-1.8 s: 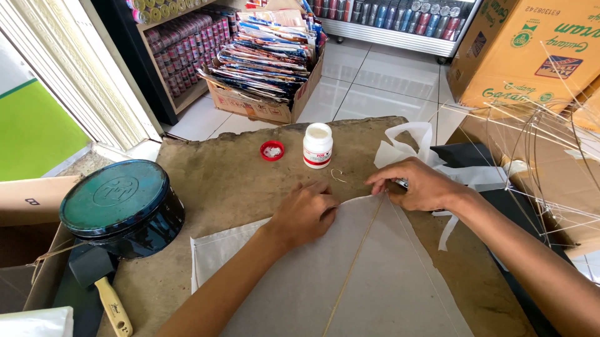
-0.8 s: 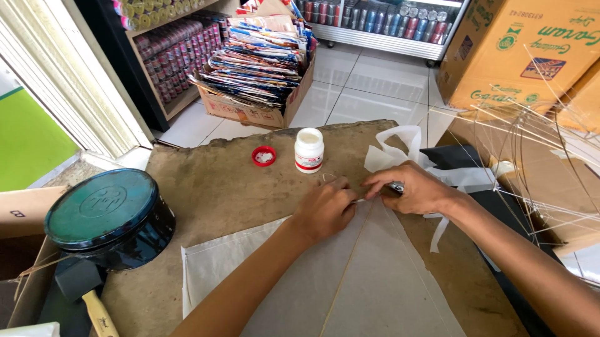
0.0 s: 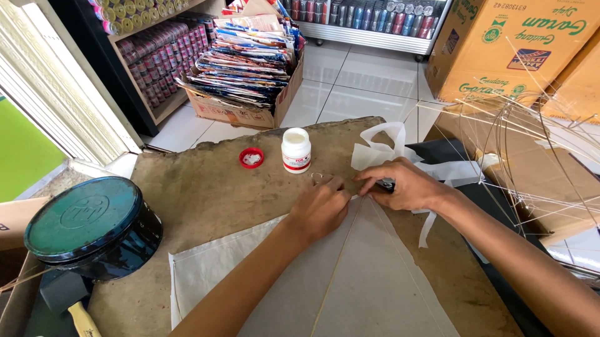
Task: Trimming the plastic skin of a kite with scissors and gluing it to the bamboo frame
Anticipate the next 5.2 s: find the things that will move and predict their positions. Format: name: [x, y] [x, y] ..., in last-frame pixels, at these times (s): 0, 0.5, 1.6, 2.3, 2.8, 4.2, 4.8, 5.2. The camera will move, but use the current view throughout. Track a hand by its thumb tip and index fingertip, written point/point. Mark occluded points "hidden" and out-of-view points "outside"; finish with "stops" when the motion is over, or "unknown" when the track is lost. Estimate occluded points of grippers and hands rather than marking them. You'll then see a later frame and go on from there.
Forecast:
left hand: [344, 200]/[339, 204] [342, 200]/[340, 202] [342, 215]/[334, 214] [341, 216]/[336, 213] [341, 216]/[337, 209] [341, 217]/[336, 213] [312, 229]/[316, 215] [270, 229]/[271, 229]
right hand: [373, 195]/[353, 181] [374, 196]/[351, 181] [375, 196]/[353, 182] [376, 198]/[342, 174] [375, 200]/[339, 172] [387, 195]/[348, 169] [377, 194]/[348, 170] [379, 194]/[349, 171]

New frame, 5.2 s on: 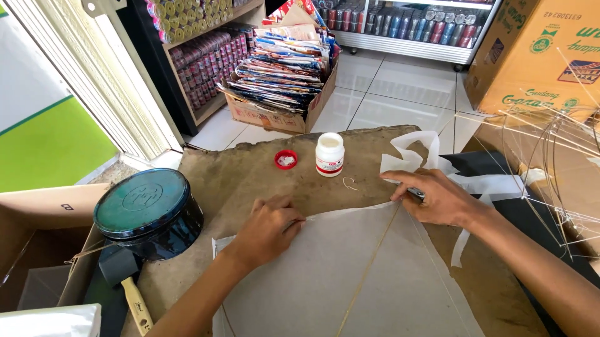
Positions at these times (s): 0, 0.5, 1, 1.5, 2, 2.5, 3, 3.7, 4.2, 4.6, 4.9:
translucent white kite with bamboo frame: [352, 288] [354, 286] [353, 288] [354, 289] [349, 293] [354, 292] [358, 300] [354, 296] stops
left hand: [300, 226]/[300, 226] [311, 214]/[311, 218] [311, 209]/[304, 221] [297, 222]/[294, 219] [238, 223]/[236, 231] [255, 226]/[261, 223] [251, 230]/[256, 226] [233, 237]/[256, 212] [244, 233]/[239, 224] [243, 234]/[239, 235] [239, 233]/[238, 232]
right hand: [410, 200]/[380, 175] [400, 203]/[376, 180] [399, 203]/[376, 185] [398, 203]/[377, 185] [399, 205]/[378, 188] [406, 206]/[386, 189] [423, 207]/[397, 187] [377, 201]/[358, 188] [253, 229]/[252, 221] [263, 233]/[269, 220] [252, 227]/[247, 217]

